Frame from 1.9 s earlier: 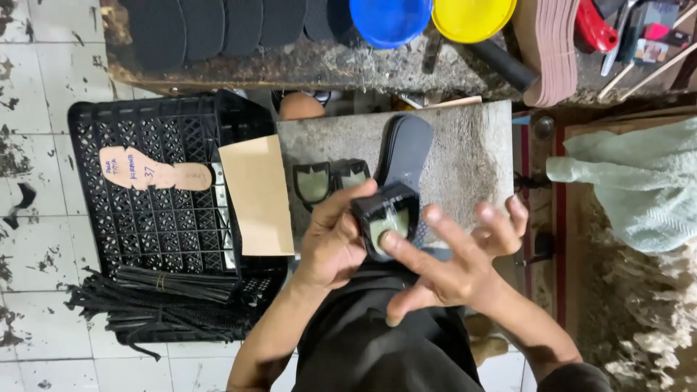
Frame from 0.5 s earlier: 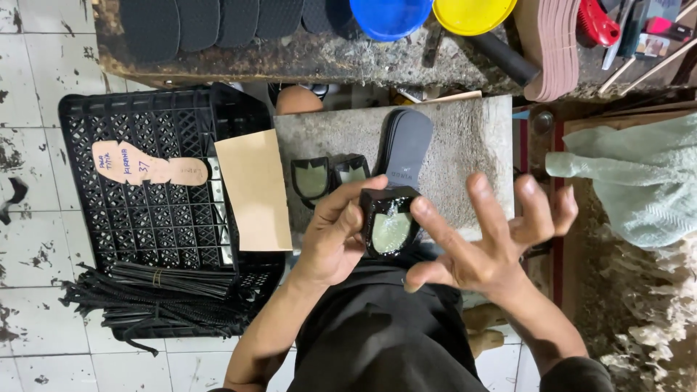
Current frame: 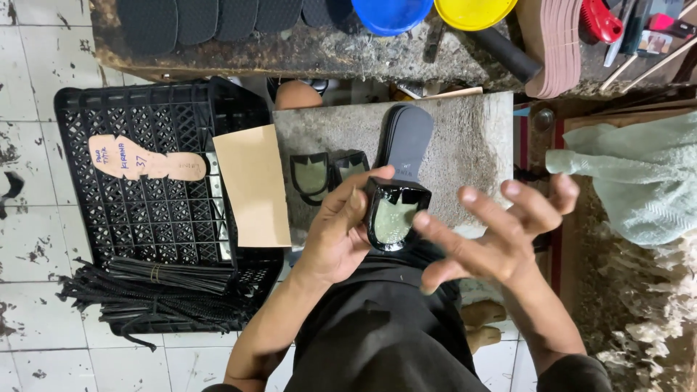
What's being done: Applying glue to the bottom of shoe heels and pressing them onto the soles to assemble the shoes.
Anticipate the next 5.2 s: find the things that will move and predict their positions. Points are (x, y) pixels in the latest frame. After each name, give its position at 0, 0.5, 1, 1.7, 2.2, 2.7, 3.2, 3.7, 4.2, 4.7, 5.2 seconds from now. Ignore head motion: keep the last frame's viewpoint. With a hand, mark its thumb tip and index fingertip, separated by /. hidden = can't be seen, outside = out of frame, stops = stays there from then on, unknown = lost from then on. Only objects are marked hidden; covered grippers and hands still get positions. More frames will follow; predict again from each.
black block heel: (395, 216) (417, 255) (502, 202) (468, 197) (417, 200) (416, 198) (414, 200) (397, 181) (408, 191) (409, 200) (409, 176)
black rubber sole: (405, 155) (405, 155) (411, 171) (397, 210) (404, 242) (403, 242) (405, 243) (401, 232) (401, 236) (400, 240) (404, 222)
left hand: (359, 197)/(390, 174) (408, 248)/(417, 188) (425, 180)/(407, 148) (370, 172)/(390, 156) (380, 202)/(402, 186) (382, 206)/(404, 185) (379, 207)/(402, 183) (371, 187)/(396, 168) (379, 197)/(396, 178) (381, 208)/(399, 187) (381, 185)/(398, 168)
right hand: (414, 294)/(421, 216) (448, 265)/(410, 178) (552, 215)/(529, 125) (481, 235)/(512, 132) (407, 233)/(501, 181) (409, 229)/(497, 181) (414, 229)/(503, 206) (427, 223)/(510, 146) (412, 220)/(473, 167) (413, 230)/(474, 189) (432, 193)/(452, 123)

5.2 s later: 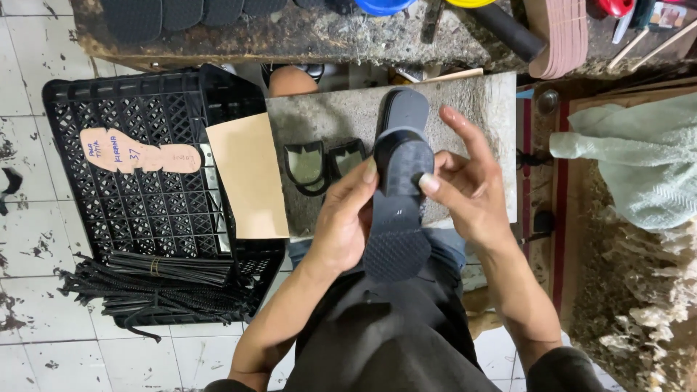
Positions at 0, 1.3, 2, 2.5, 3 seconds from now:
black block heel: (404, 163) (394, 145) (410, 180) (404, 152) (404, 126)
black rubber sole: (397, 212) (399, 208) (404, 221) (401, 205) (400, 187)
left hand: (375, 173)/(393, 155) (398, 167)/(388, 158) (408, 220)/(396, 191) (403, 183)/(393, 163) (405, 160)/(397, 137)
right hand: (428, 181)/(449, 106) (414, 166)/(430, 105) (429, 215)/(480, 116) (423, 179)/(468, 97) (422, 159)/(471, 72)

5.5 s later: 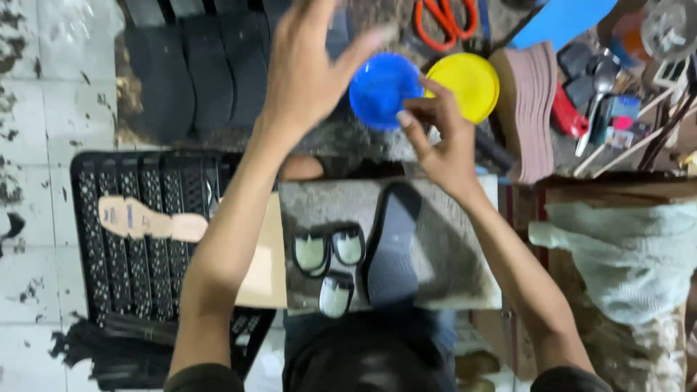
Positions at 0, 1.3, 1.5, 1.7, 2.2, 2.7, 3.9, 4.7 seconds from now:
black block heel: (310, 253) (335, 280) (347, 270) (365, 270) (382, 290) (376, 299) (385, 312) (381, 313)
left hand: (381, 68)/(361, 32) (337, 284)/(333, 243) (348, 268)/(350, 242) (338, 263)/(360, 229) (357, 303)/(361, 267) (352, 309)/(359, 271) (356, 306)/(379, 278) (350, 308)/(371, 277)
right hand: (406, 113)/(421, 79) (399, 157)/(395, 151) (436, 255)/(409, 227) (400, 356)/(386, 292) (368, 371)/(377, 296) outside/(369, 335) outside/(374, 352) (390, 388)/(397, 308)

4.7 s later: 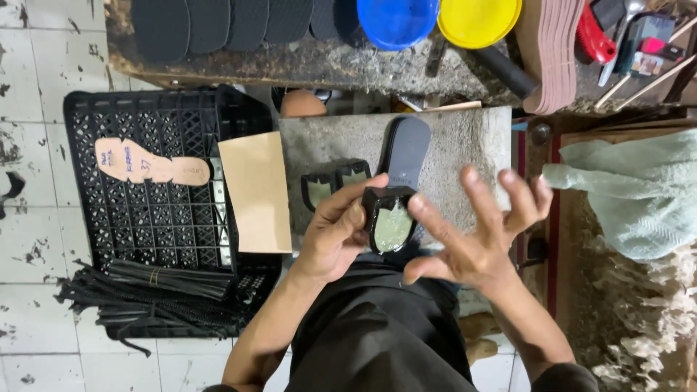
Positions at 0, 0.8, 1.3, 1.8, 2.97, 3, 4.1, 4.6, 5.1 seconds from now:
black block heel: (391, 220) (389, 218) (409, 234) (471, 179) (422, 206) (420, 206) (412, 205) (413, 213) (401, 190)
black rubber sole: (405, 160) (405, 160) (405, 160) (409, 185) (394, 234) (394, 236) (403, 248) (403, 252) (402, 238)
left hand: (358, 212)/(380, 183) (352, 207)/(379, 178) (399, 223)/(409, 172) (427, 193)/(403, 161) (378, 186)/(398, 166) (377, 192)/(396, 175) (377, 210)/(402, 190) (378, 215)/(405, 199) (375, 194)/(409, 182)
right hand: (402, 287)/(409, 205) (400, 304)/(402, 228) (438, 226)/(407, 167) (518, 172)/(484, 117) (415, 243)/(514, 170) (413, 243)/(511, 173) (408, 237)/(492, 196) (412, 239)/(483, 205) (437, 222)/(493, 151)

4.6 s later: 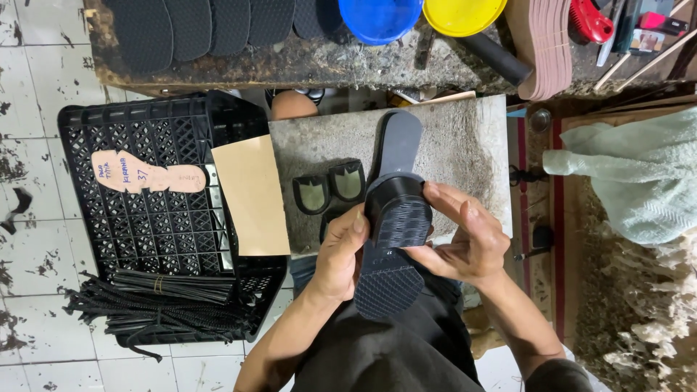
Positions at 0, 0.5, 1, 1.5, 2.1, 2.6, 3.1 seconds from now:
black block heel: (399, 212) (385, 190) (394, 182) (390, 197) (387, 180) (387, 164) (393, 183)
black rubber sole: (389, 254) (381, 242) (386, 232) (386, 242) (385, 233) (387, 224) (387, 230)
left hand: (366, 215)/(394, 197) (358, 195)/(392, 182) (373, 198)/(380, 182) (392, 232)/(383, 202) (389, 203)/(381, 186) (392, 182)/(381, 176) (392, 215)/(387, 192)
right hand: (401, 239)/(468, 203) (424, 221)/(478, 145) (412, 202)/(433, 137) (410, 226)/(436, 147) (417, 200)/(429, 136) (404, 186)/(425, 122) (409, 213)/(434, 131)

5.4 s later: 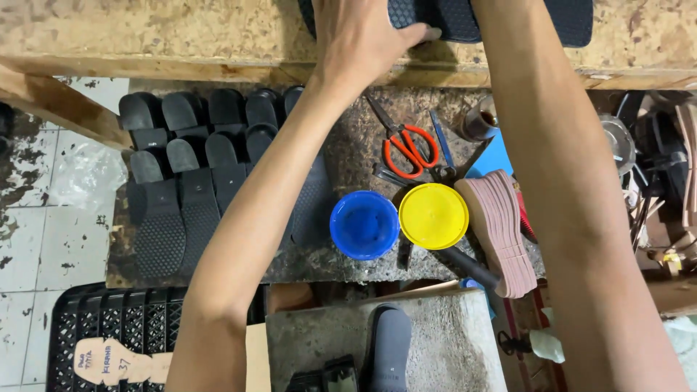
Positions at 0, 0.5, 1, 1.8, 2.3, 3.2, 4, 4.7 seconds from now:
black block heel: (340, 375) (340, 375) (340, 375) outside outside outside outside outside

